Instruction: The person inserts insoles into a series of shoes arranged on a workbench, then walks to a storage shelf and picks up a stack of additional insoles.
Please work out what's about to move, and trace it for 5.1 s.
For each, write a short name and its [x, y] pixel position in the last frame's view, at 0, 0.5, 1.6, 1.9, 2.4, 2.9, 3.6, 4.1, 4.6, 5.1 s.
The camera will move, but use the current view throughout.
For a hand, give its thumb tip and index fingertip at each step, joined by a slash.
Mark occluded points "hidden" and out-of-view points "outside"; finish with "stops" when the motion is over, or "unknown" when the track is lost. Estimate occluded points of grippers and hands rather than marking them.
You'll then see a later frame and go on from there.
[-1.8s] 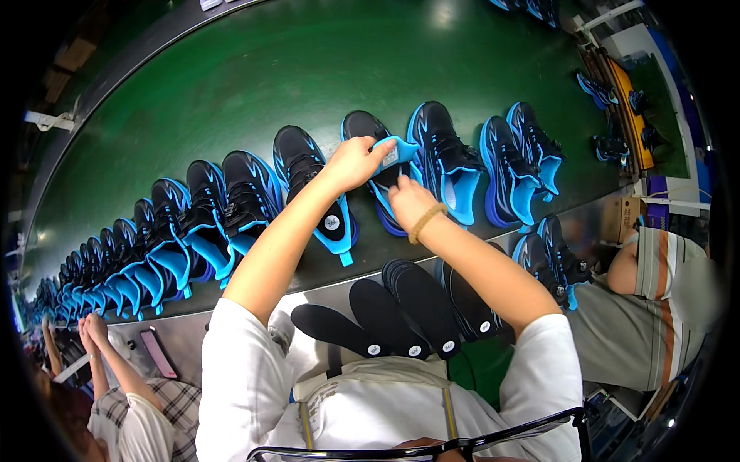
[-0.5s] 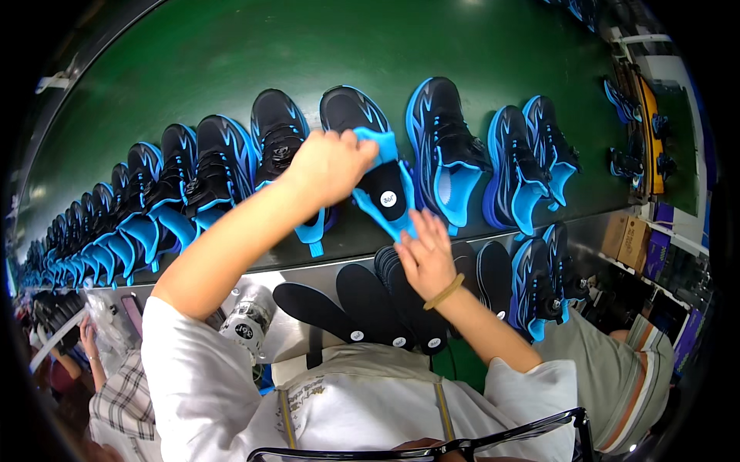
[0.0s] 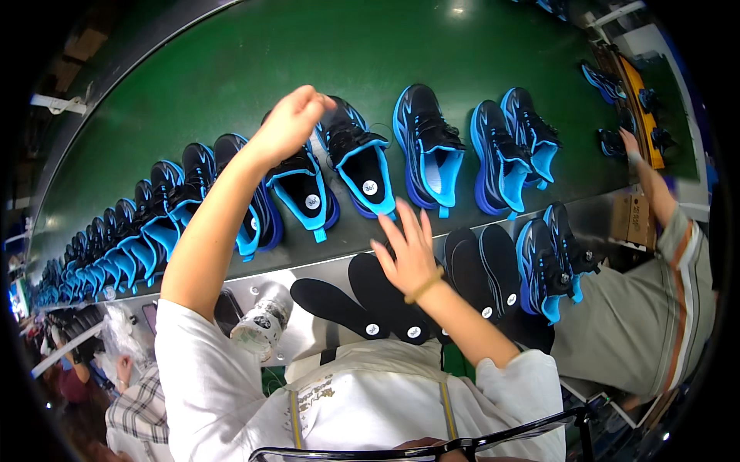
black and blue sneaker: [429, 147] [429, 147] [435, 157] [437, 156] [433, 156] [432, 154] [439, 151] [451, 153] stops
black and blue sneaker: [499, 156] [499, 156] [499, 156] [499, 156] [499, 156] [499, 156] [499, 156] [502, 156] [486, 164] [481, 157]
black insole with blue underside: [379, 295] [394, 297] [448, 166] [446, 168] [441, 169] [447, 178] [456, 177] stops
black insole with blue underside: hidden hidden hidden hidden hidden hidden [469, 264] [464, 265] [559, 231] [490, 166]
left hand: [323, 101]/[319, 113] [456, 153]/[439, 114] [447, 128]/[425, 129] [449, 130]/[431, 142] [445, 134]/[433, 138] [443, 156]/[436, 138] [438, 142]/[432, 144] [525, 170]/[515, 150] [496, 125]/[469, 123] [492, 136]/[465, 138]
right hand: [381, 242]/[385, 221] [396, 336]/[415, 320] [445, 195]/[452, 180] [452, 193]/[454, 192] [440, 186]/[443, 183] [444, 212]/[457, 211] [458, 211]/[461, 199] [467, 312]/[479, 285] [555, 244]/[552, 242] [481, 184]/[485, 181]

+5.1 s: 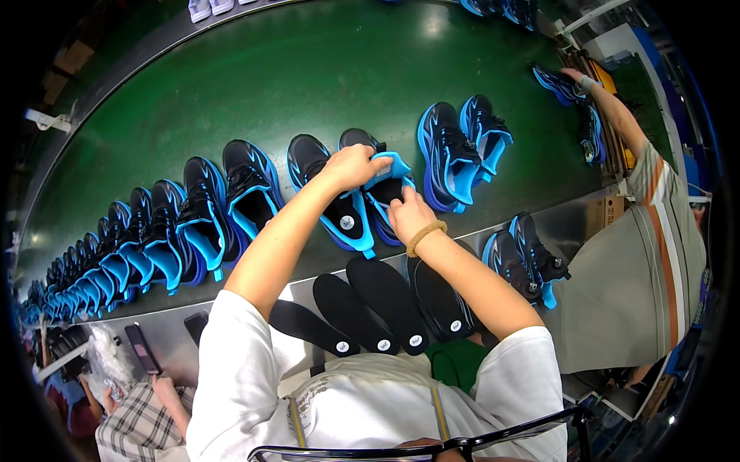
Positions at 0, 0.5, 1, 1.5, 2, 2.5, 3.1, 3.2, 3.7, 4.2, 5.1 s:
black and blue sneaker: [449, 154] [449, 154] [449, 154] [449, 154] [449, 154] [449, 154] [446, 160] [444, 158] [428, 172] [425, 170] [422, 168]
black insole with blue underside: hidden hidden hidden hidden [367, 299] [367, 299] [382, 303] [408, 302] [474, 194] [441, 179] [434, 172]
left hand: [391, 161]/[368, 166] [391, 161]/[367, 170] [388, 165]/[363, 173] [379, 182]/[376, 164] [370, 200]/[369, 193] [370, 152]/[366, 153] [464, 168]/[462, 141] [462, 157]/[457, 137] [441, 137]/[415, 143] [438, 136]/[416, 142] [436, 141]/[421, 129]
right hand: [390, 212]/[397, 208] [390, 209]/[393, 207] [394, 226]/[391, 209] [386, 241]/[404, 238] [401, 266]/[406, 254] [381, 324]/[382, 304] [394, 338]/[402, 311] [424, 322]/[431, 290] [485, 218]/[486, 220] [432, 202]/[440, 191] [421, 196]/[424, 188]

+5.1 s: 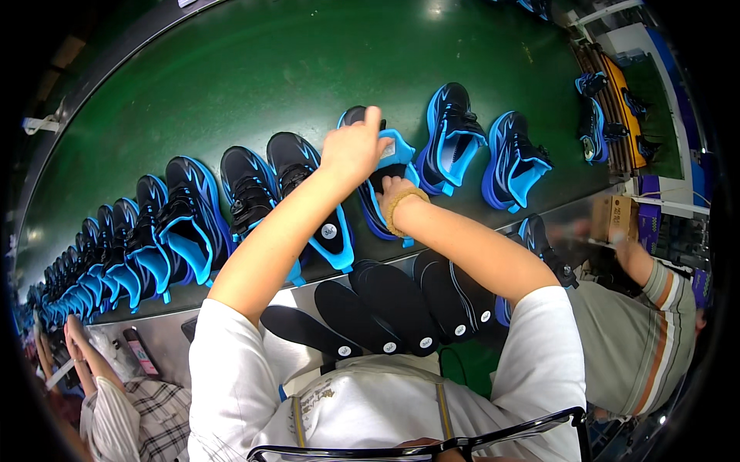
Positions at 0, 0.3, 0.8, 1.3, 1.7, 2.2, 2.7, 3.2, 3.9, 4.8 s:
black and blue sneaker: [450, 139] [450, 139] [450, 139] [450, 139] [447, 144] [429, 174] [427, 169] [423, 168] [420, 173] [427, 175]
black insole with blue underside: [387, 180] [387, 191] [393, 202] stops
black insole with blue underside: hidden hidden [400, 300] [401, 292] [432, 300] [476, 219] [439, 183] [427, 183] [419, 182] [440, 187]
left hand: [389, 143]/[372, 129] [382, 160]/[379, 141] [389, 200]/[381, 196] [434, 91]/[417, 93] [458, 125]/[459, 113] [442, 145]/[422, 134] [443, 146]/[411, 144] [446, 147]/[415, 154] [443, 146]/[411, 147] [442, 146]/[421, 147]
right hand: [379, 205]/[385, 194] [383, 226]/[394, 220] [398, 265]/[406, 251] [406, 315]/[411, 287] [445, 335]/[453, 313] [469, 211]/[470, 211] [438, 214]/[447, 203] [424, 186]/[428, 183] [417, 192]/[413, 186] [434, 199]/[437, 199]

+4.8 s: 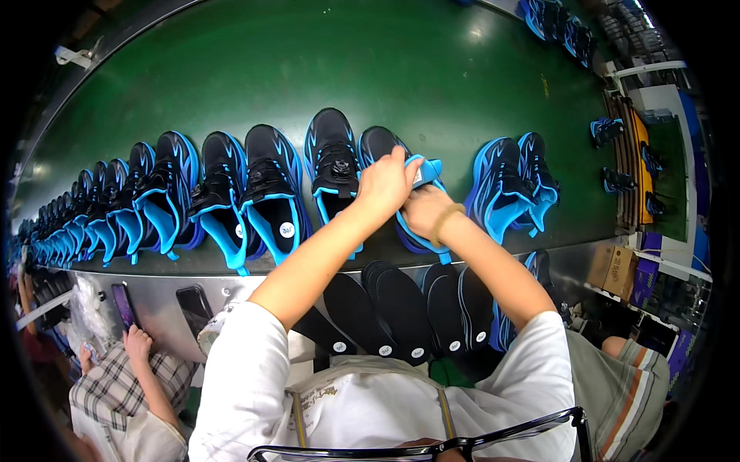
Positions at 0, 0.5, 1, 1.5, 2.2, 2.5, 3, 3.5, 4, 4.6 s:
black and blue sneaker: [402, 191] [400, 195] [391, 177] [406, 173] stops
black and blue sneaker: [503, 188] [503, 188] [503, 188] [503, 188] [503, 188] [452, 184] [448, 181] [446, 181] [441, 179] [447, 181]
black insole with blue underside: hidden hidden hidden [441, 370] [444, 339] [556, 303] [474, 196] [461, 194] [450, 190] [461, 213]
left hand: [420, 163]/[398, 160] [400, 210]/[399, 204] [385, 161]/[384, 157] [408, 339]/[401, 343] [506, 304]/[506, 263] [468, 185]/[453, 158] [466, 158]/[443, 159] [466, 166]/[445, 165] [459, 165]/[449, 138] [449, 173]/[456, 168]
right hand: [405, 217]/[411, 217] [423, 275]/[428, 267] [456, 233]/[471, 217] [438, 256]/[453, 235] [388, 350]/[402, 329] [506, 290]/[512, 287] [443, 203]/[447, 198] [445, 205]/[444, 205] [435, 214]/[434, 202] [446, 238]/[451, 227]

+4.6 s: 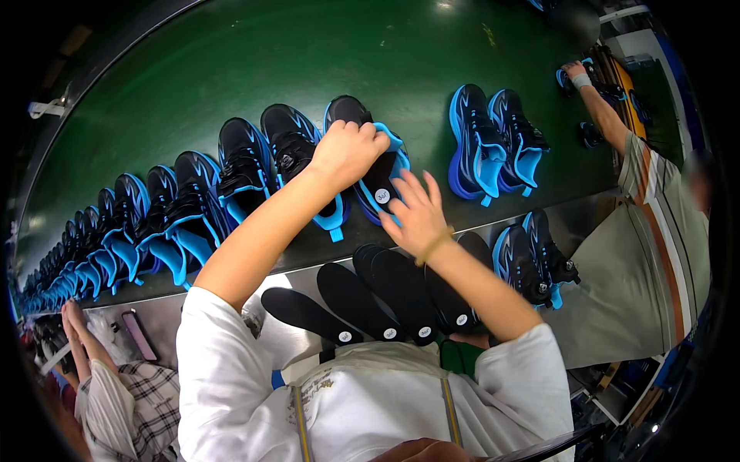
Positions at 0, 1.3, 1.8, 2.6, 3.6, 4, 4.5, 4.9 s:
black and blue sneaker: [475, 142] [474, 144] [422, 166] [427, 166] [426, 170] [424, 166] [427, 166] [443, 169]
black insole with blue underside: [395, 291] [424, 291] [493, 231] [435, 177] [429, 174] [440, 184] stops
black insole with blue underside: hidden hidden hidden hidden hidden hidden [407, 289] [390, 280]
left hand: [369, 151]/[377, 143] [489, 136]/[471, 120] [442, 125]/[415, 127] [437, 141]/[412, 147] [434, 143]/[421, 124] [422, 160]/[419, 148] [415, 152]/[409, 148] [413, 84]/[421, 94]
right hand: [383, 220]/[391, 208] [433, 326]/[445, 298] [488, 219]/[486, 223] [440, 203]/[442, 199] [428, 198]/[428, 193] [442, 221]/[445, 208] [437, 228]/[439, 212] [403, 319]/[411, 300]

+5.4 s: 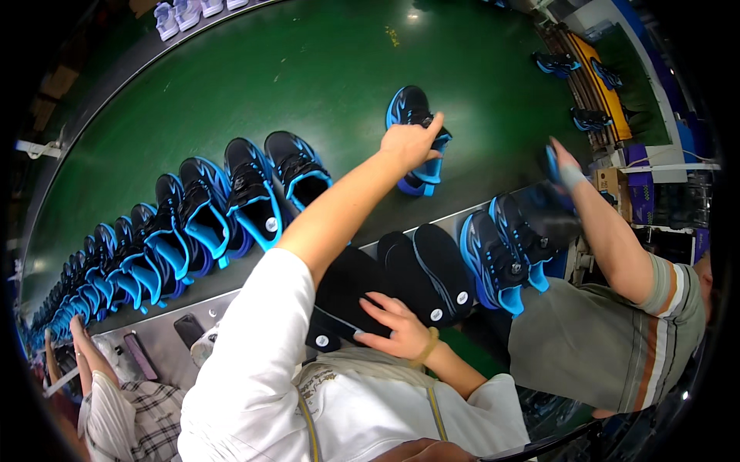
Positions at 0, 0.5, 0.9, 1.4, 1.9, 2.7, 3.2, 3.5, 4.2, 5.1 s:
black and blue sneaker: [416, 139] [366, 170] [361, 165] [363, 168] [360, 165] [364, 163] [359, 167] [356, 165] [367, 170] [367, 175]
black and blue sneaker: hidden [503, 136] [503, 136] [503, 136] [503, 136] [503, 136] [503, 136] [503, 136] [501, 138] [411, 155]
black insole with blue underside: [353, 303] [407, 183] [373, 172] [381, 177] [378, 176] [378, 170] [376, 176] [374, 184] [374, 184] hidden
left hand: [440, 150]/[434, 123] [376, 139]/[367, 136] [367, 128]/[352, 139] [370, 140]/[349, 148] [370, 137]/[349, 149] [372, 138]/[350, 156] [370, 153]/[356, 135] [366, 161]/[354, 146] [356, 164]/[356, 159] [367, 107]/[362, 118]
right hand: [365, 338]/[367, 303] [431, 205]/[435, 204] [383, 210]/[385, 205] [405, 193]/[406, 193] [382, 204]/[394, 189] [376, 188]/[376, 182] [382, 205]/[391, 201] [382, 214]/[386, 204] [511, 165]/[521, 158] [420, 298]/[431, 269]

